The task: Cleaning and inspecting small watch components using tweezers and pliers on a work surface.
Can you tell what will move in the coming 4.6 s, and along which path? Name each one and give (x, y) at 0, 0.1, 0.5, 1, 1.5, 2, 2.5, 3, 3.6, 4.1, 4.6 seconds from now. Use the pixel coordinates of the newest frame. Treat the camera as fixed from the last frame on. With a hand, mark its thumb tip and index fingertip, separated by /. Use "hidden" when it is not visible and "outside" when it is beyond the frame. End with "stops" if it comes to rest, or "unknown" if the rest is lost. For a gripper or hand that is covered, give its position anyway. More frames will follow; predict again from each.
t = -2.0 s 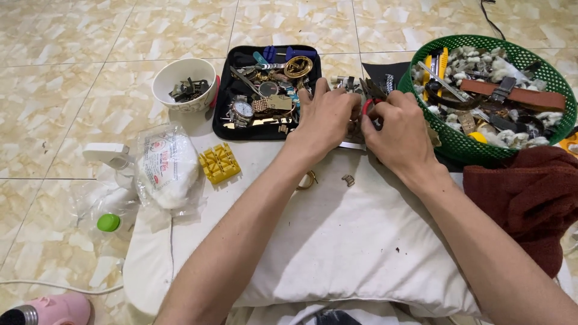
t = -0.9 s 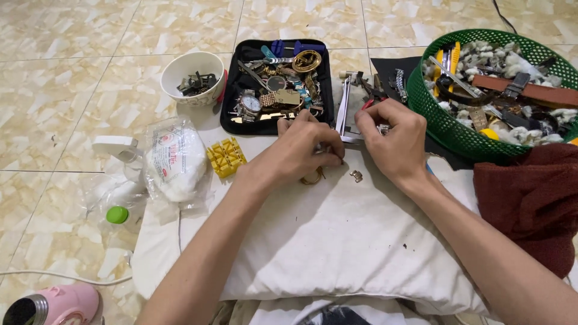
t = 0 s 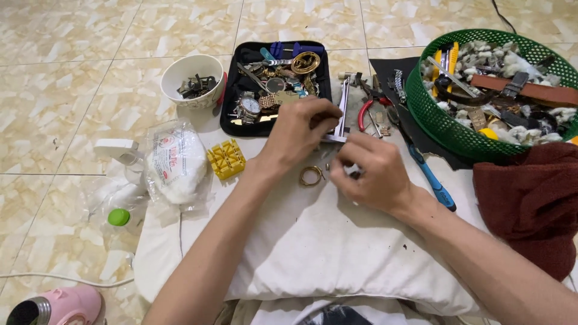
flat silver metal tool: (338, 138) (347, 140) hidden hidden hidden hidden hidden hidden hidden (364, 180) (364, 180)
left hand: (338, 124)/(342, 118) (347, 124)/(353, 119) (385, 135)/(380, 128) (392, 129)/(389, 122) (372, 144)/(382, 142) (379, 145)/(379, 143) (379, 144)/(382, 144) (374, 139)/(376, 135) (356, 136)/(355, 131) (369, 152)/(371, 144) (379, 149)/(368, 150)
right hand: (334, 157)/(339, 166) (325, 172)/(337, 177) (326, 179)/(336, 184) (326, 180)/(338, 185) (328, 179)/(339, 186) (323, 181)/(340, 189) (329, 181)/(340, 188) (332, 178)/(338, 184) (338, 171)/(350, 180) (343, 165)/(358, 182) (341, 167)/(355, 182)

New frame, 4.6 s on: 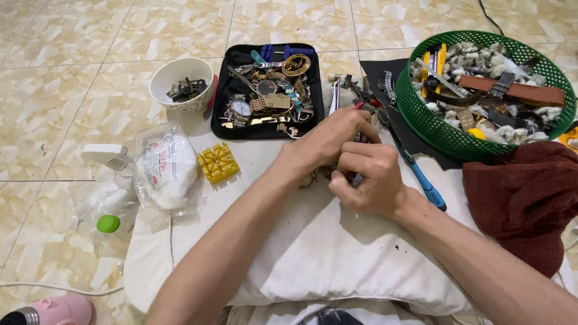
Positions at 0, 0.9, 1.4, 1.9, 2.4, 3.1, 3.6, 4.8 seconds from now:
silver tweezers: (335, 98) (335, 98) (335, 98) (328, 108) (337, 103) stops
flat silver metal tool: (357, 180) (357, 177) (331, 151) (331, 151) (331, 151) (335, 114) (355, 105) (356, 98)
left hand: (372, 149)/(361, 150) (373, 121)/(378, 143) (338, 134)/(343, 127) (315, 159)/(318, 152) (308, 149)/(313, 140) (296, 121)/(296, 118) (282, 131)/(288, 119) (304, 125)/(309, 123)
right hand: (333, 168)/(347, 182) (335, 160)/(350, 179) (346, 141)/(353, 160) (329, 124)/(342, 124) (350, 119)/(355, 121) (347, 128)/(355, 130) (343, 131)/(351, 132) (352, 127)/(338, 129)

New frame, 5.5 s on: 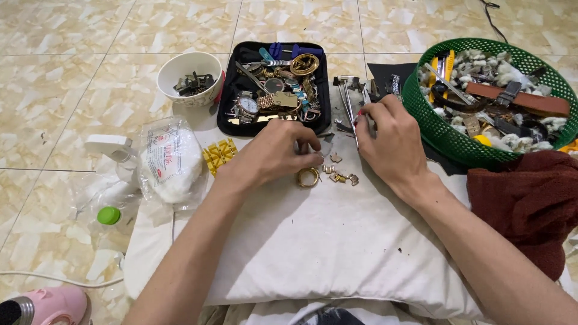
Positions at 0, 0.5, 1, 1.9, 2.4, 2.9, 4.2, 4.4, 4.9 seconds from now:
small metal watch clasp: (320, 155) (331, 134) stops
left hand: (318, 161)/(319, 154) (325, 138)/(327, 131) (329, 137)/(332, 127) (325, 132)/(326, 128) (322, 133)/(330, 126) (323, 134)/(326, 128) (329, 138)/(326, 128) (327, 134)/(327, 124) (328, 134)/(328, 120)
right hand: (365, 117)/(364, 112) (340, 134)/(335, 121) (340, 134)/(337, 124) (337, 131)/(338, 125) (334, 133)/(335, 127) (336, 131)/(338, 125) (335, 135)/(337, 128) stops

